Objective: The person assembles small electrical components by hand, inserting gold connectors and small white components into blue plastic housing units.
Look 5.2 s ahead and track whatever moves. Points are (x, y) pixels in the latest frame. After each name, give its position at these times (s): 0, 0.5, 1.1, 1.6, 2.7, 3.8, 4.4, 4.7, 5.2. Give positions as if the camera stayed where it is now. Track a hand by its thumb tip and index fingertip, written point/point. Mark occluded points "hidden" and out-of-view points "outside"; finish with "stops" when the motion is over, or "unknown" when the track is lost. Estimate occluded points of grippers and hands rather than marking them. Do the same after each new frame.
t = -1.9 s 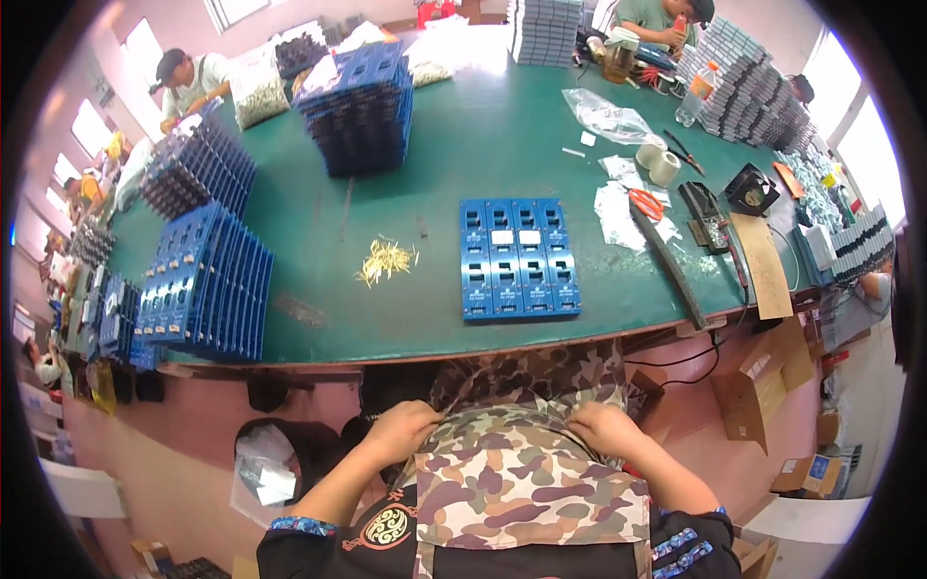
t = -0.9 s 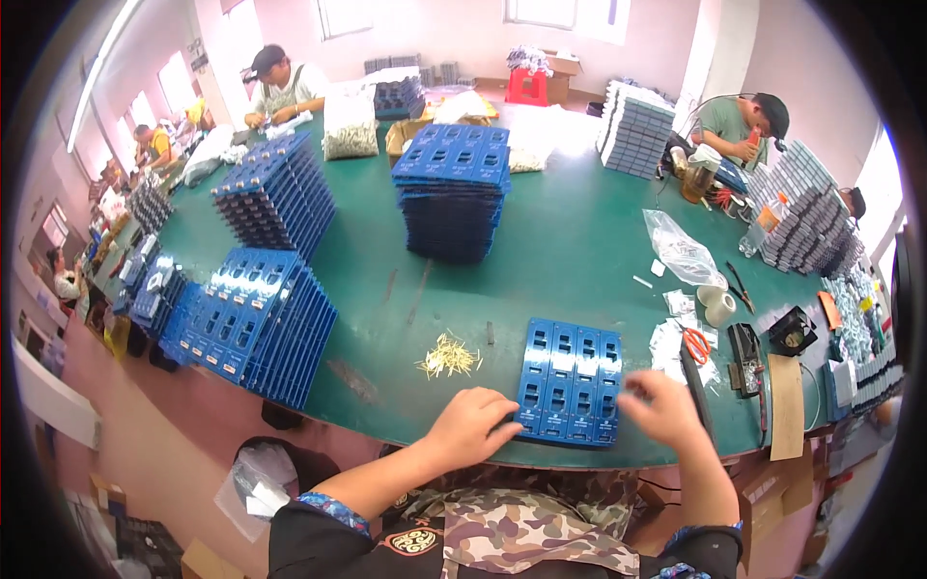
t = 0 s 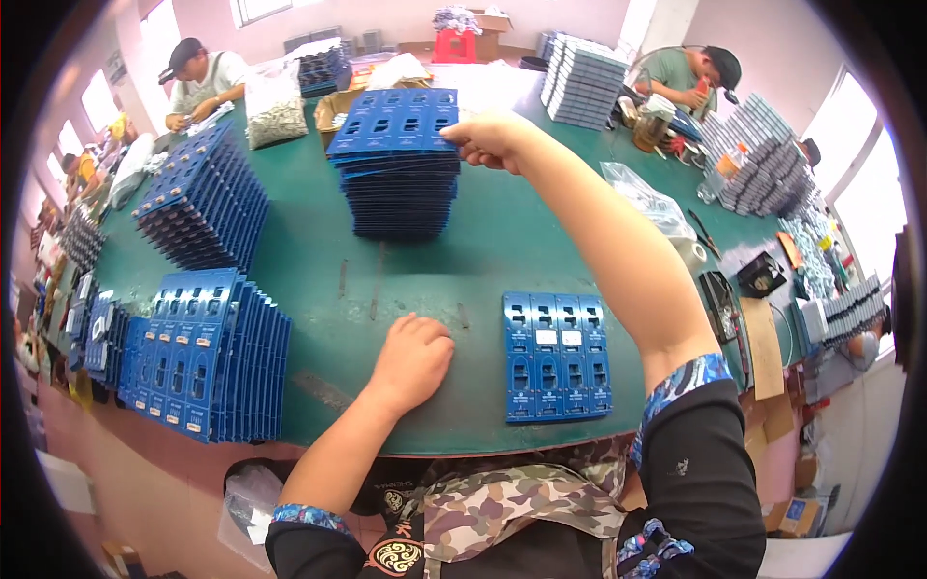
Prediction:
large clear plastic bag: (649, 200) (649, 200) (649, 200) (649, 200) (621, 203) (602, 218) (587, 216) stops
bunch of small pin packets: hidden hidden hidden hidden (619, 193) (627, 236) (614, 245) (547, 317) (521, 328)
left hand: (447, 355)/(447, 349) (423, 340)/(422, 336) (415, 370)/(419, 359) (370, 367)/(375, 358) (395, 338)/(402, 332) (415, 334)/(419, 331) (412, 331)/(416, 326) (475, 337)/(477, 312) (490, 316)/(501, 299)
right hand: (438, 133)/(453, 145) (440, 141)/(454, 148) (443, 354)/(423, 344) (652, 304)/(652, 296) (607, 200)/(610, 196) (616, 240)/(608, 230) (618, 254)/(618, 242) (556, 316)/(548, 314) (532, 323)/(521, 308)

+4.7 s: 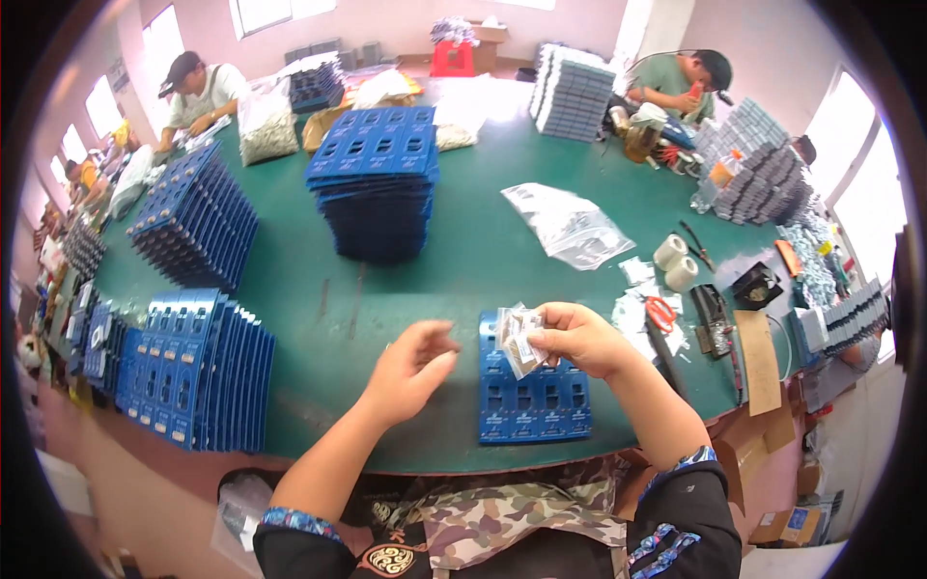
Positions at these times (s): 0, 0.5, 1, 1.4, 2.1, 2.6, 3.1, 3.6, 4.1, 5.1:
bunch of small pin packets: (520, 337) (494, 352) (495, 360) (491, 355) (473, 293) stops
single small clear packet: hidden hidden hidden hidden hidden (468, 315) (467, 343) (469, 351) (457, 328) (434, 326)
left hand: (447, 357)/(450, 332) (460, 337)/(474, 319) (453, 339)/(472, 321) (455, 335)/(469, 316) (462, 308)/(469, 307) (453, 329)/(453, 338) (464, 332)/(463, 345) (467, 343)/(461, 359) (443, 329)/(446, 322) (410, 303)/(451, 292)
right hand: (529, 336)/(522, 334) (503, 344)/(494, 327) (514, 347)/(493, 325) (507, 339)/(485, 319) (493, 296)/(487, 272) (480, 328)/(483, 315) (476, 344)/(478, 344) (479, 351)/(476, 355) (475, 337)/(477, 327) (443, 318)/(446, 308)

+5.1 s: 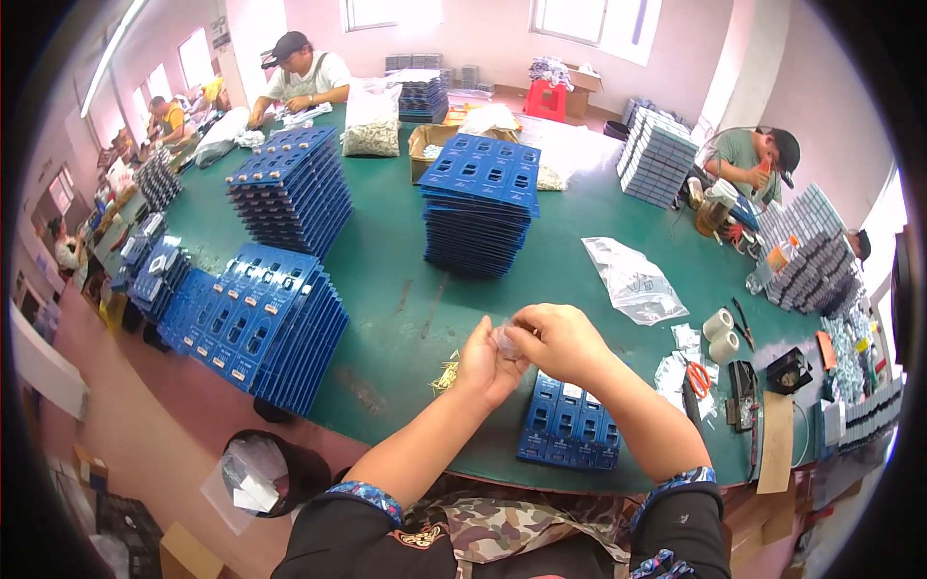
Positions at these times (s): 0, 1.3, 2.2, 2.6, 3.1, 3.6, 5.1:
single small clear packet: (505, 342) (551, 314) hidden hidden hidden hidden hidden
handful of gold pins: hidden (509, 359) (483, 375) (504, 399) (503, 396) (507, 400) (507, 410)
left hand: (484, 318)/(523, 316) (500, 323)/(518, 338) (479, 359)/(492, 357) (510, 372)/(521, 380) (496, 366)/(526, 375) (504, 373)/(528, 382) (516, 381)/(521, 388)
right hand: (515, 336)/(518, 329) (548, 322)/(546, 313) (633, 434)/(640, 422) (573, 420)/(574, 414) (521, 398)/(524, 390) (526, 389)/(528, 383) (532, 383)/(537, 381)

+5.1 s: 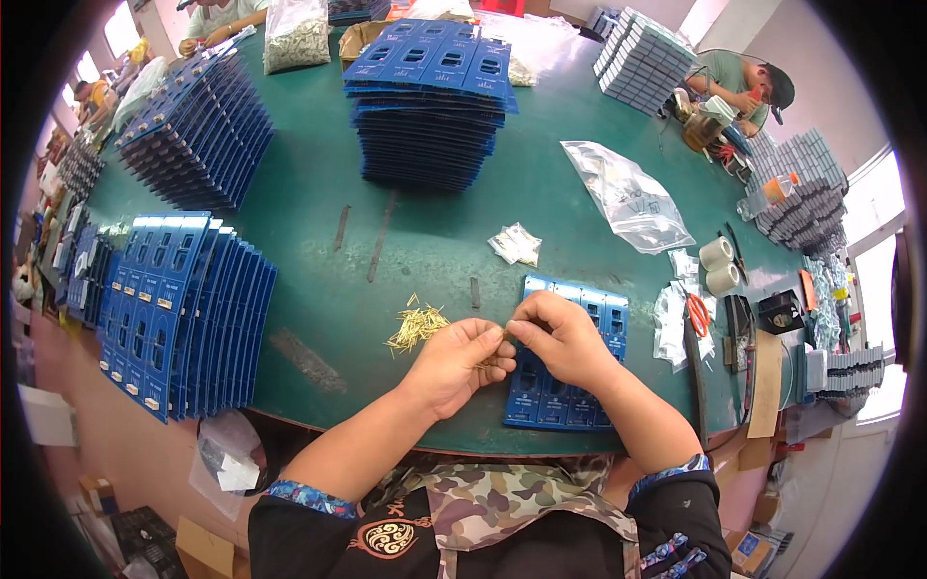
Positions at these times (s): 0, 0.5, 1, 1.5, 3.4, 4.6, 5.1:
right hand: (515, 330)/(521, 327) (517, 332)/(512, 317) (561, 306)/(558, 306) (549, 316)/(550, 312) (553, 329)/(551, 322) (529, 345)/(530, 339) (560, 310)/(563, 312)

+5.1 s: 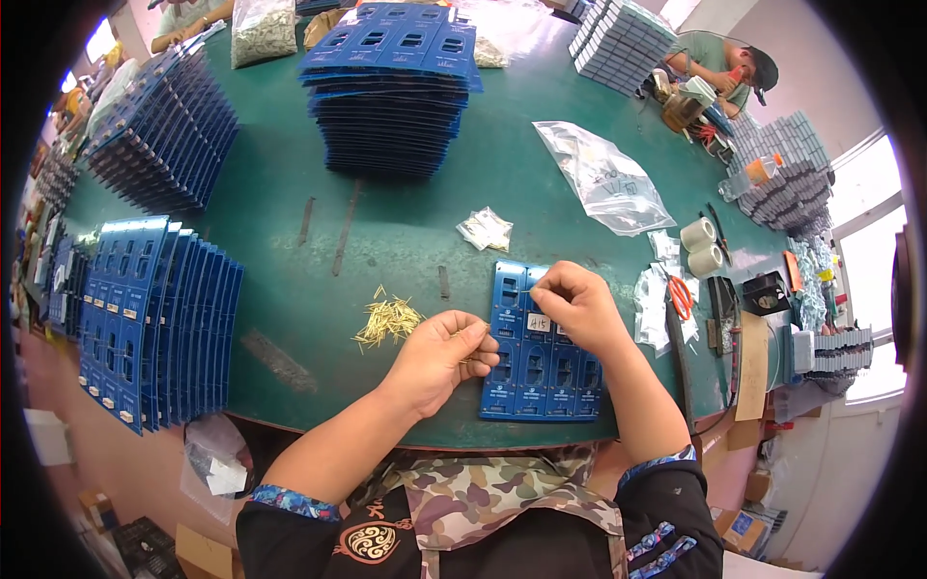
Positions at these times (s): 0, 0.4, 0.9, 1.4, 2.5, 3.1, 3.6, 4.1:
handful of gold pins: (466, 363) (465, 363) (463, 363) (461, 364) (477, 341) (480, 346) (469, 341) hidden
right hand: (534, 297)/(538, 299) (533, 306)/(536, 303) (527, 304)/(532, 302) (533, 314)/(529, 302) (528, 319)/(523, 305) (514, 308)/(516, 303) (524, 288)/(530, 286) (521, 296)/(522, 289)

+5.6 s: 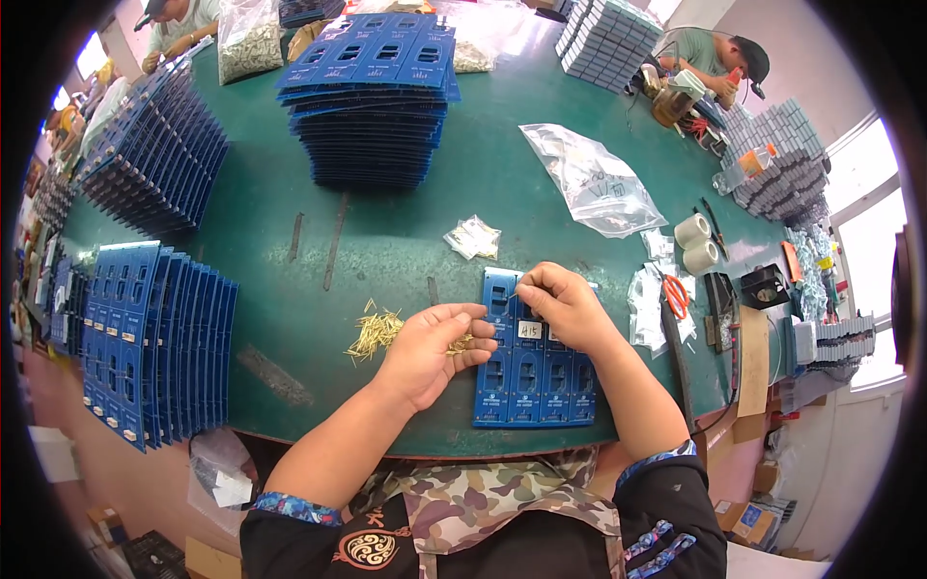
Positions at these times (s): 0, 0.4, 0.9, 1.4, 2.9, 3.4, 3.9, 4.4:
left hand: (466, 313)/(482, 311) (469, 315)/(476, 313) (459, 310)/(475, 306) (465, 313)/(473, 303) (483, 329)/(491, 335) (473, 319)/(481, 316) (467, 316)/(477, 313) (467, 315)/(473, 314)
right hand: (522, 291)/(524, 292) (519, 291)/(524, 290) (515, 295)/(520, 293) (512, 305)/(513, 298) (464, 322)/(471, 316) (523, 285)/(526, 285) stops

